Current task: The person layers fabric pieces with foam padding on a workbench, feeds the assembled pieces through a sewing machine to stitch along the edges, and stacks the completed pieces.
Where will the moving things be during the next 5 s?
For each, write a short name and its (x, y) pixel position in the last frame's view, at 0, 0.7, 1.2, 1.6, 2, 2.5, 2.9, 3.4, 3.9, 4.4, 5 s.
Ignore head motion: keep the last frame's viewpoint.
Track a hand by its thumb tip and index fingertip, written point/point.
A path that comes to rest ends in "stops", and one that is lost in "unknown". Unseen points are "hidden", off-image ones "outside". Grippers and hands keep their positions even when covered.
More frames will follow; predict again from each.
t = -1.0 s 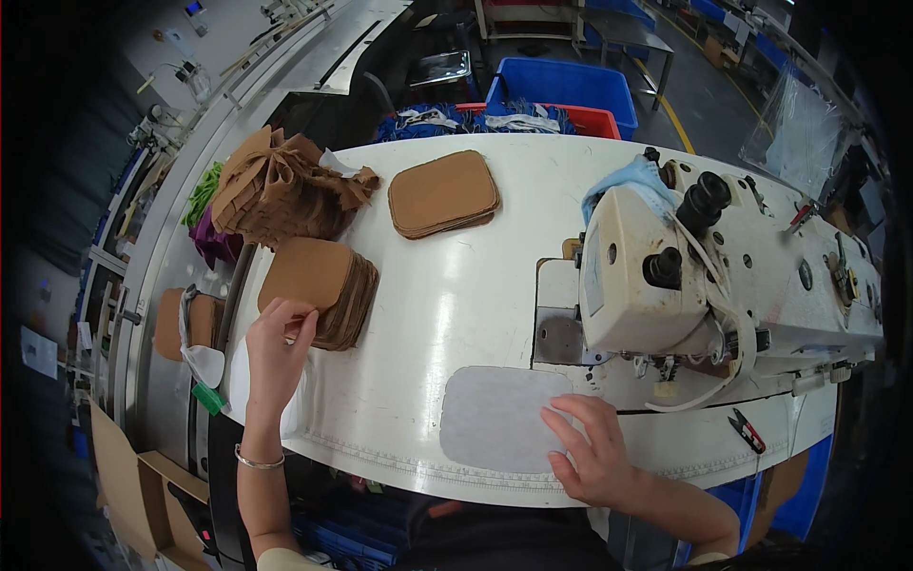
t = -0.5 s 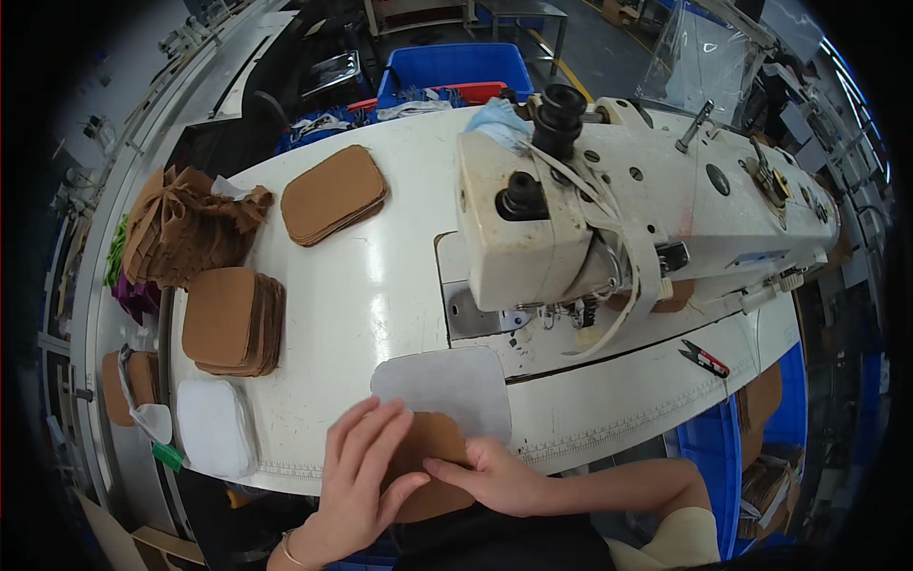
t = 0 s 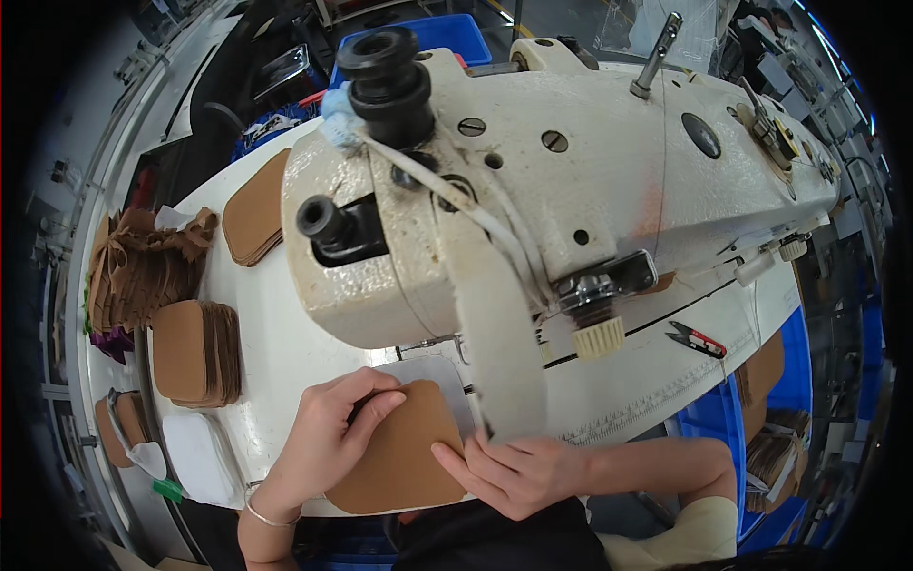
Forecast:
brown rounded fabric piece: (397, 453) hidden hidden (367, 465) (427, 426) hidden hidden hidden hidden (400, 353) (404, 352)
left hand: (397, 399)/(397, 392) (411, 370)/(404, 360) (414, 374)/(407, 362) (403, 388)/(405, 359) (428, 414)/(436, 381) (429, 369)/(441, 344) (439, 407)/(438, 380) (421, 420)/(438, 403) (409, 422)/(423, 398) (347, 381)/(345, 355) (349, 380)/(347, 351)
right hand: (483, 463)/(445, 446) (485, 450)/(460, 414) (493, 451)/(466, 416) (489, 454)/(463, 419) (488, 427)/(467, 396) (472, 417)/(469, 407) (491, 400)/(484, 383) (497, 427)/(471, 406) (498, 416)/(498, 409) (516, 405)/(471, 384) (515, 408)/(489, 388)

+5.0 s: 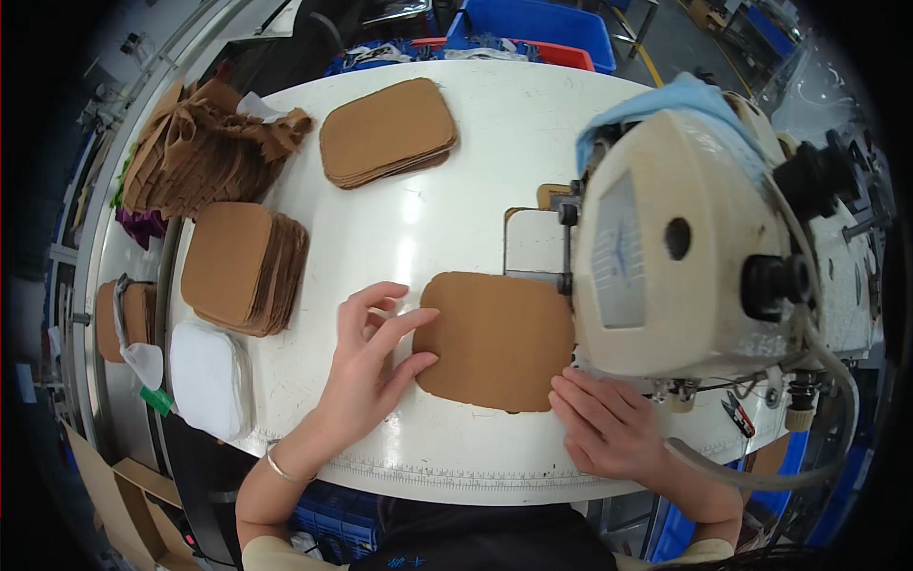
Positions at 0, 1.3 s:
left hand: (424, 353)/(435, 323) (495, 392)/(504, 366)
right hand: (578, 428)/(563, 402) (569, 407)/(562, 390)

